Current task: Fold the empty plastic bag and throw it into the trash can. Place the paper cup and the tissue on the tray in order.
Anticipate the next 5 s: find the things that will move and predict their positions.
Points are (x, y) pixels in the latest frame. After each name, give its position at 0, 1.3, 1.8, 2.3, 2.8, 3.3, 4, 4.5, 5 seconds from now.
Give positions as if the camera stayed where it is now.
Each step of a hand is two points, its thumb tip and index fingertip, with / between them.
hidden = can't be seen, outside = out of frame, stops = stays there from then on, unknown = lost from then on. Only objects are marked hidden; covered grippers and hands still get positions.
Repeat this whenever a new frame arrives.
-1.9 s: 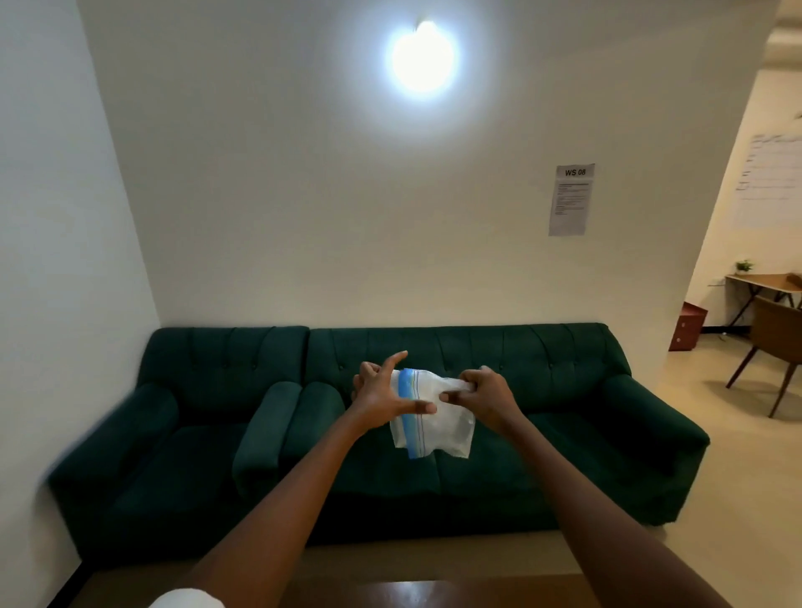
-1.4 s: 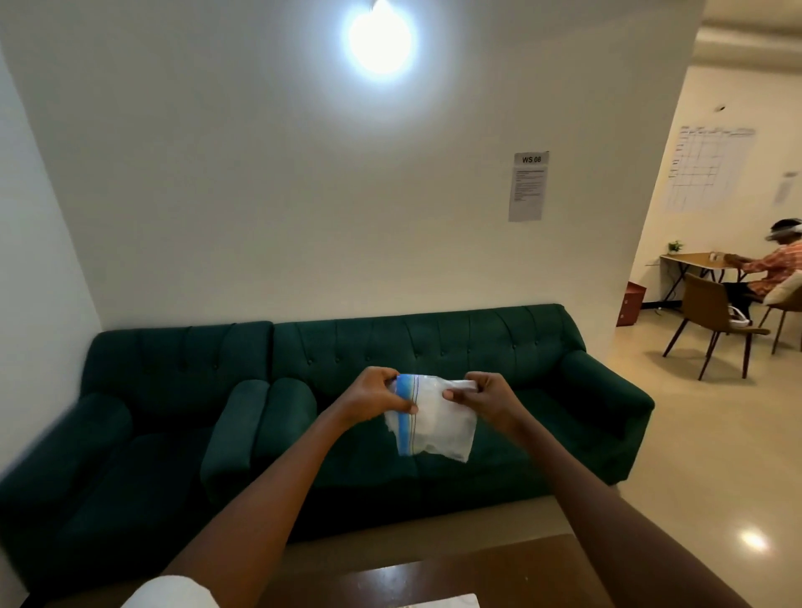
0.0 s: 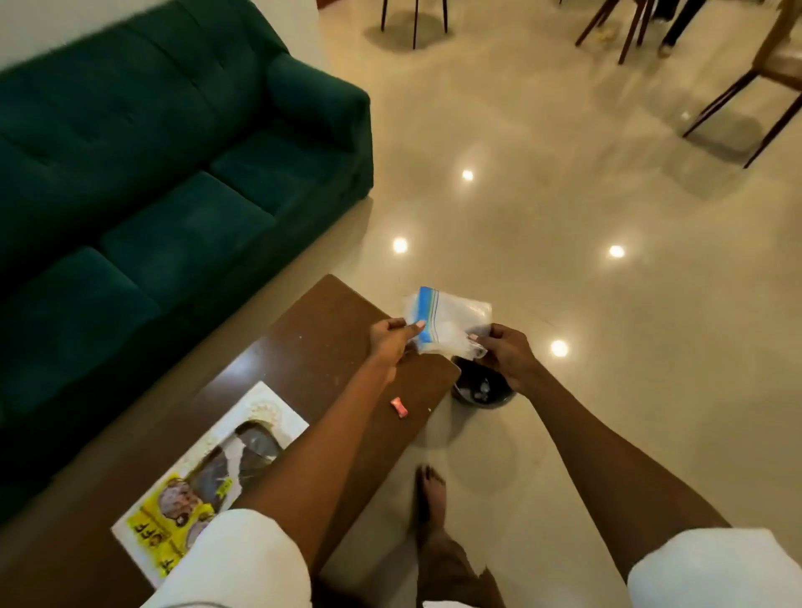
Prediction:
clear zip bag with blue strip: (449, 323) (463, 357) hidden hidden hidden hidden hidden hidden hidden
left hand: (425, 328)/(413, 328) (437, 405)/(434, 401) (265, 435)/(268, 425) outside outside unknown
right hand: (472, 343)/(472, 341) (481, 391)/(483, 396) (343, 363)/(350, 361) outside outside unknown

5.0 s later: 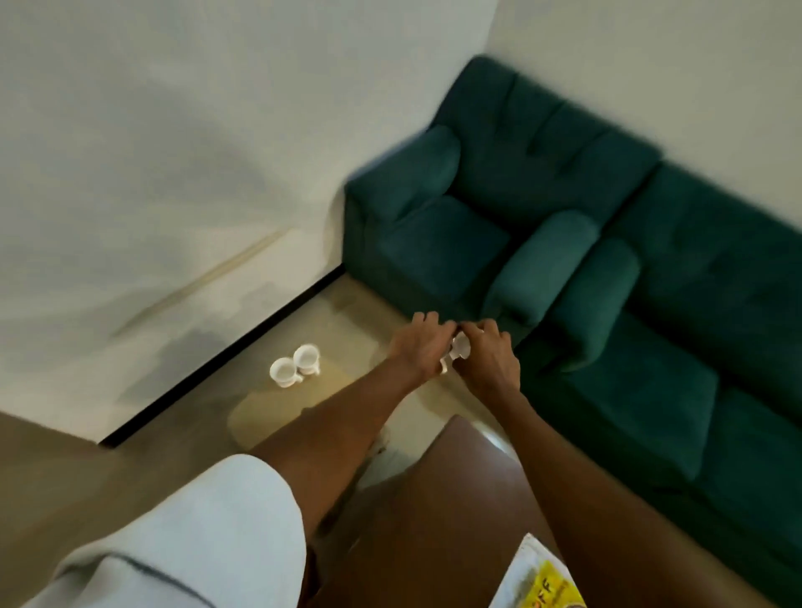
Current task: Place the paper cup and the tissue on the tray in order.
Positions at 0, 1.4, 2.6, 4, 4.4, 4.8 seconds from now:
small white cup: (439, 353) outside outside hidden hidden hidden
small white cup: (461, 346) outside outside hidden hidden hidden
left hand: (441, 363)/(446, 331) outside outside (653, 495)/(657, 364) unknown
right hand: (454, 357)/(458, 324) outside outside outside unknown

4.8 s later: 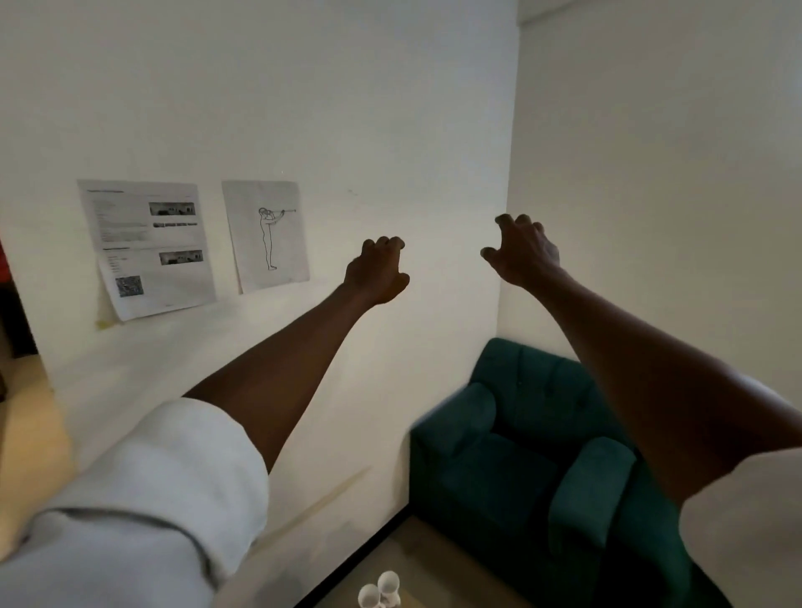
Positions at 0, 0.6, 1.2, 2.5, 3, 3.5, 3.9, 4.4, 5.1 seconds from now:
small white cup: (368, 597) (368, 597) (372, 594) (409, 458) (554, 316) outside outside outside outside
small white cup: (388, 584) (388, 584) (387, 584) (422, 453) (597, 310) outside outside outside outside
left hand: (399, 276)/(397, 247) (388, 440)/(383, 424) outside/(368, 578) (410, 449)/(412, 441) (550, 327)/(565, 301) outside outside outside outside
right hand: (486, 251)/(503, 225) (427, 438)/(436, 413) outside/(385, 562) (427, 450)/(425, 440) (585, 324)/(589, 286) outside outside outside outside

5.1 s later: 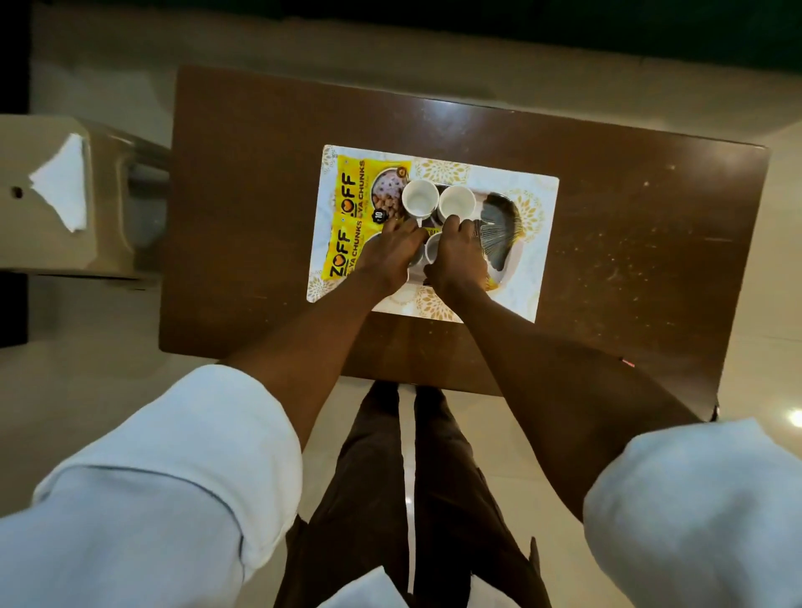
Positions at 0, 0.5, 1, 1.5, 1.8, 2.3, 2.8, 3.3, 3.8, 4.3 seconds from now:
small white cup: (436, 249) (446, 255) (448, 250) stops
left hand: (395, 263)/(418, 242) (424, 257)/(431, 235) (413, 256)/(430, 222) (400, 250)/(417, 214) (417, 152)/(434, 90) unknown
right hand: (433, 273)/(448, 229) (435, 277)/(460, 234) (429, 271)/(463, 230) (449, 257)/(483, 228) (490, 144)/(531, 74) unknown

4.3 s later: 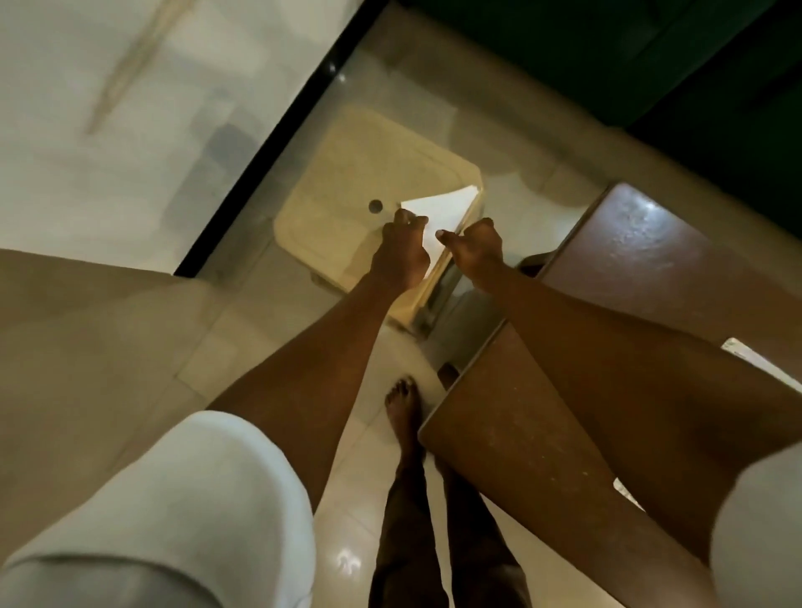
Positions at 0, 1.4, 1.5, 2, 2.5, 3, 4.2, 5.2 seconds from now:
folded white tissue: (437, 219) hidden hidden hidden hidden outside outside outside

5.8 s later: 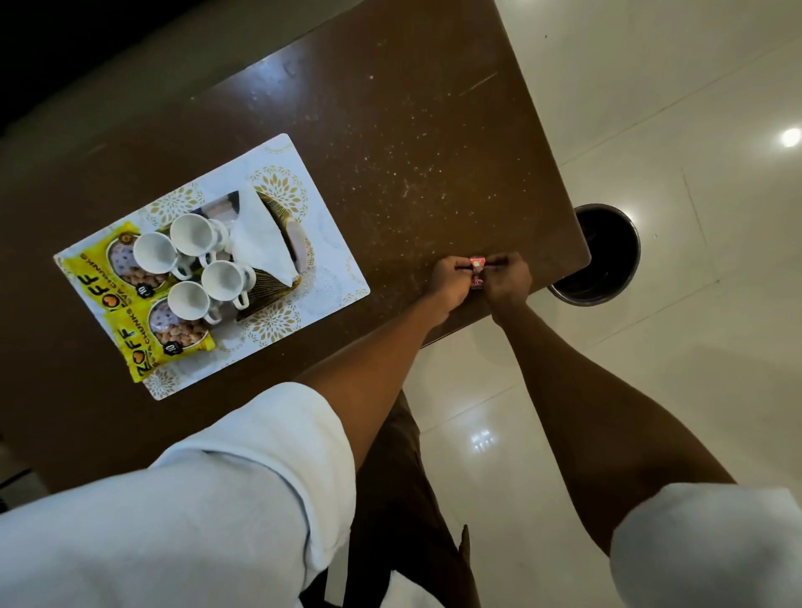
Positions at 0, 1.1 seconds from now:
small red wrapped candy: (477, 271) (213, 270)
left hand: (469, 277)/(471, 267) (320, 246)/(325, 236)
right hand: (488, 269)/(490, 261) (329, 230)/(328, 219)

